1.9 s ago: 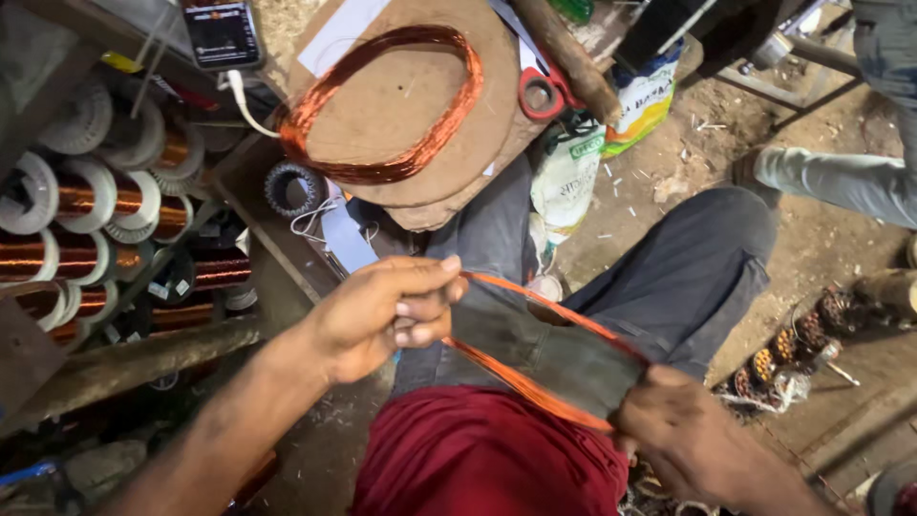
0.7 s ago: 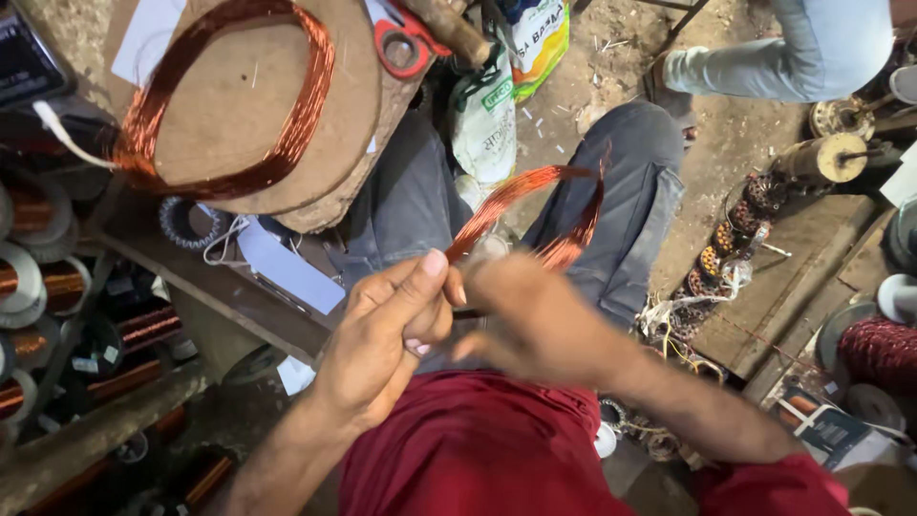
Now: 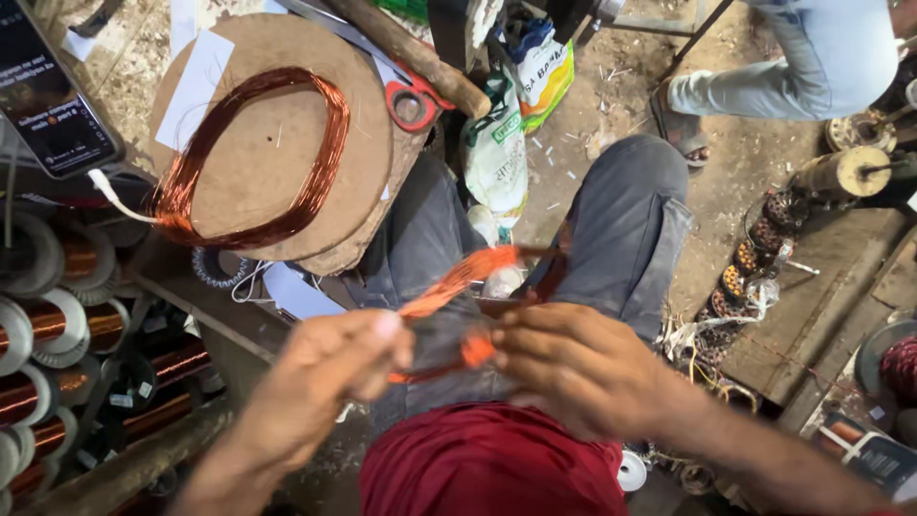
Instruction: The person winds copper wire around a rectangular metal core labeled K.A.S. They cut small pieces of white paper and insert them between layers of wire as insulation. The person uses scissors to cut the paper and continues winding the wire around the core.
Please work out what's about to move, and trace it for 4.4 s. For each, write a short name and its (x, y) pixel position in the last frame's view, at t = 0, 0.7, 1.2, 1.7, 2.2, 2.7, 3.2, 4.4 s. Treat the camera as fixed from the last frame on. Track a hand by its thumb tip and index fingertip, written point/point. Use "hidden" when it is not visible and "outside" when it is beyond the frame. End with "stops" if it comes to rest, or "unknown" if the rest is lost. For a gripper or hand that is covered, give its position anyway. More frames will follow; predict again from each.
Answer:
copper wire coil: (480, 308) (522, 262) (652, 256) (700, 129) (679, 87) (617, 111) (582, 133) (633, 170)
left hand: (388, 320)/(403, 367) (400, 263)/(428, 311) (469, 270)/(497, 246) (469, 62)/(464, 36) (450, 81)/(454, 59) (474, 76)/(488, 35) (467, 6)/outside (471, 46)/(486, 17)
right hand: (511, 391)/(504, 342) (620, 242)/(641, 176) (546, 309)/(577, 231) (538, 124)/(646, 34) (553, 130)/(568, 97) (638, 96)/(642, 66) (592, 87)/(611, 74) (609, 271)/(636, 257)

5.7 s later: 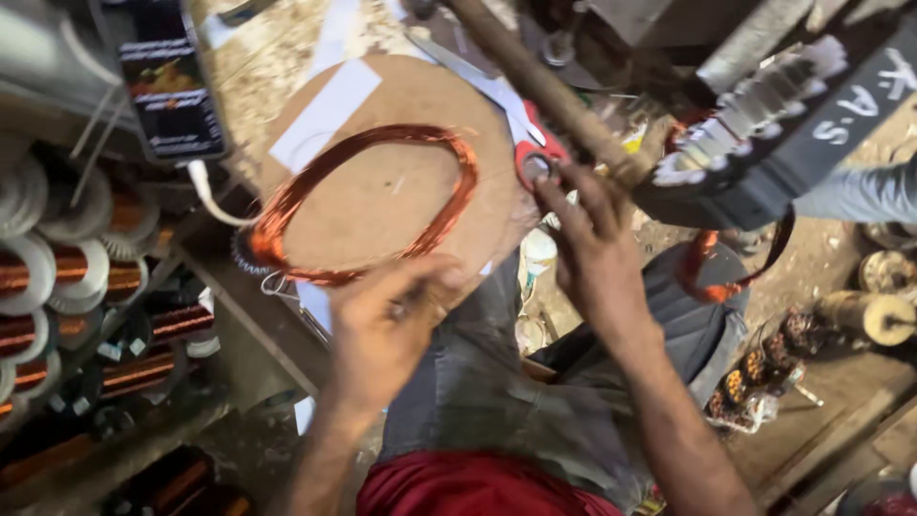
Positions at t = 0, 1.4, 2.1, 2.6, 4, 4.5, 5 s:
red-handled scissors: (524, 132) (594, 484) (603, 463) (590, 511) stops
long white paper strip: (338, 29) hidden hidden hidden hidden hidden (576, 427)
left hand: (448, 273)/(448, 253) (374, 44)/(382, 44) (385, 17)/(384, 8) unknown
right hand: (557, 244)/(547, 199) (637, 487)/(637, 466) (615, 498)/(617, 462) (629, 463)/(630, 436) (558, 404)/(570, 397) (557, 426)/(560, 393) (582, 455)/(588, 433)

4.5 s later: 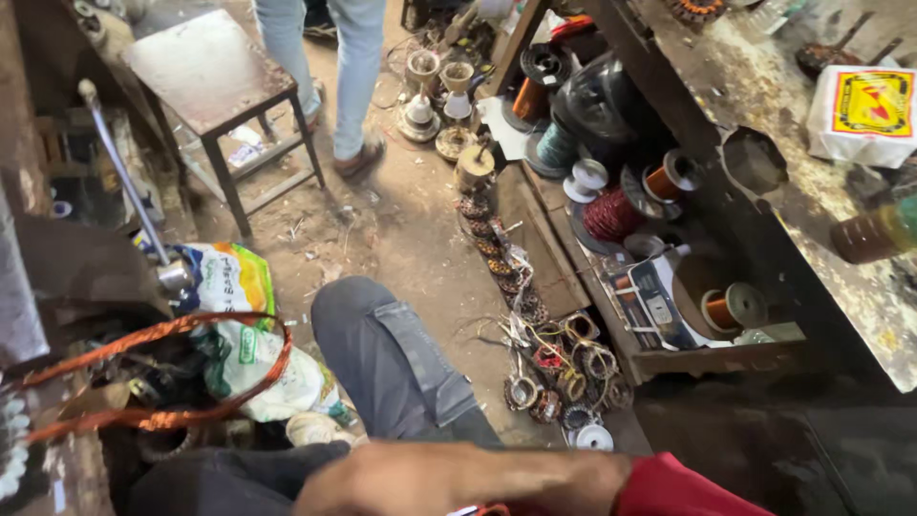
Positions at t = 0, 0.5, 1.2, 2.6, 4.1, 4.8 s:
long white paper strip: hidden outside (356, 427) (345, 472) (347, 513) (374, 453)
right hand: outside/(325, 511) (368, 512)/(354, 499) (390, 424)/(372, 417) (381, 428)/(343, 441) (367, 406)/(369, 406) (348, 334)/(344, 333)

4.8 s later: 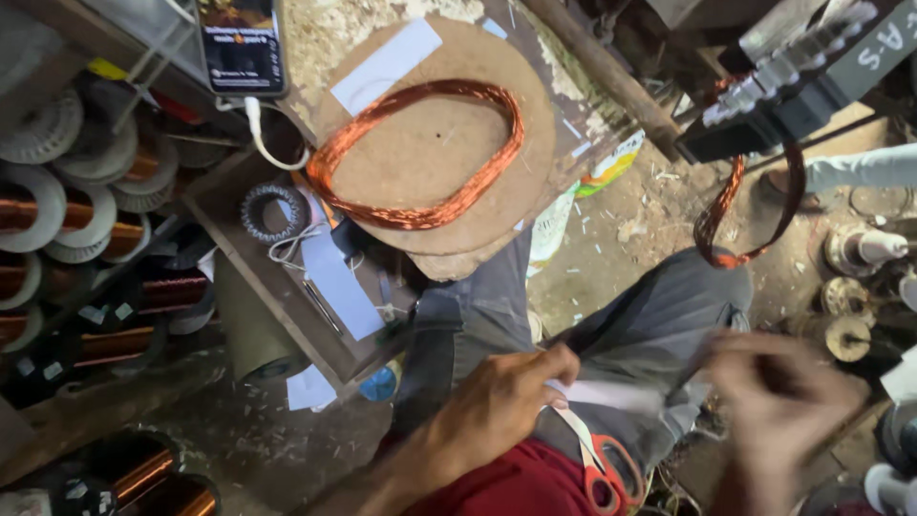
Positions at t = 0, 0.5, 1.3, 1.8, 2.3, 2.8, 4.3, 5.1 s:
red-handled scissors: (593, 456) (577, 419) (560, 372) (557, 360) (561, 358) (568, 343) (580, 365) (531, 267)
long white paper strip: (609, 396) (542, 199) (533, 183) (534, 182) (540, 183) (552, 195) (561, 295) (374, 325)
left hand: (559, 386)/(562, 369) (547, 288)/(544, 213) (544, 273)/(544, 198) (544, 278)/(544, 202) (550, 278)/(549, 202) (564, 297)/(562, 217) (565, 325)/(553, 220) (389, 313)/(408, 286)
right hand: (720, 347)/(718, 342) (590, 469)/(599, 439) (539, 459)/(536, 385) (527, 433)/(537, 385) (525, 425)/(547, 395) (530, 413)/(553, 386) (535, 416)/(558, 388) (514, 319)/(545, 278)

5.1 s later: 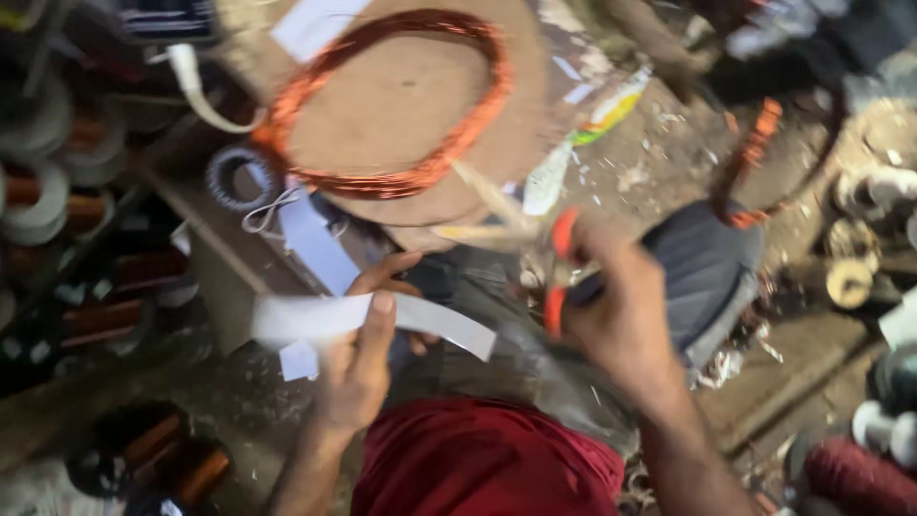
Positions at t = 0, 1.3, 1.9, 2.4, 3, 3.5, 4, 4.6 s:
red-handled scissors: (542, 241) (480, 332) (486, 329) (487, 321) (483, 320) (483, 324) (485, 328) (481, 332)
long white paper strip: (375, 315) (332, 327) (339, 323) (361, 308) (359, 306) (370, 297) (383, 296) (388, 285)
left hand: (390, 301)/(408, 270) (407, 268)/(400, 242) (412, 262)/(409, 239) (420, 254)/(419, 233) (418, 254)/(414, 234) (418, 260)/(414, 238) stops
right hand: (527, 296)/(559, 249) (464, 399)/(476, 361) (472, 389)/(493, 360) (472, 388)/(490, 352) (460, 378)/(488, 354) (461, 378)/(488, 355) (459, 381)/(490, 359) (465, 388)/(486, 359)

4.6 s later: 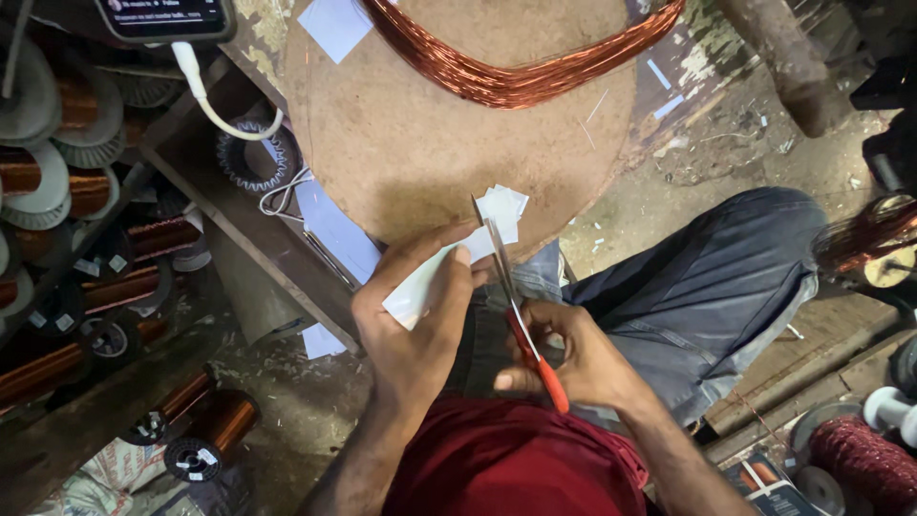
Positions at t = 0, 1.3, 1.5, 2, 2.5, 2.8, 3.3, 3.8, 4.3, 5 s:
red-handled scissors: (520, 322) (521, 317) (519, 321) (519, 320) (512, 318) (517, 314) (599, 344) (618, 439) (604, 429) (691, 444)
long white paper strip: (437, 275) (465, 254) (468, 250) (472, 245) (476, 240) (466, 238) (593, 269) hidden hidden hidden
small white paper piece: hidden hidden hidden hidden hidden hidden hidden hidden (457, 214) (661, 376)
left hand: (468, 255)/(470, 227) (476, 259)/(471, 228) (470, 259)/(470, 228) (466, 257)/(463, 225) (462, 256)/(454, 226) (463, 255)/(455, 221) (590, 282)/(594, 259) (581, 273)/(583, 251) (454, 242)/(453, 219) (666, 387)/(676, 360)
right hand: (501, 382)/(523, 351) (495, 372)/(526, 348) (500, 388)/(516, 342) (499, 387)/(516, 346) (494, 383)/(521, 351) (496, 370)/(529, 353) (559, 382)/(578, 353) (651, 470)/(634, 434) (637, 466)/(620, 422) (662, 394)/(681, 373)

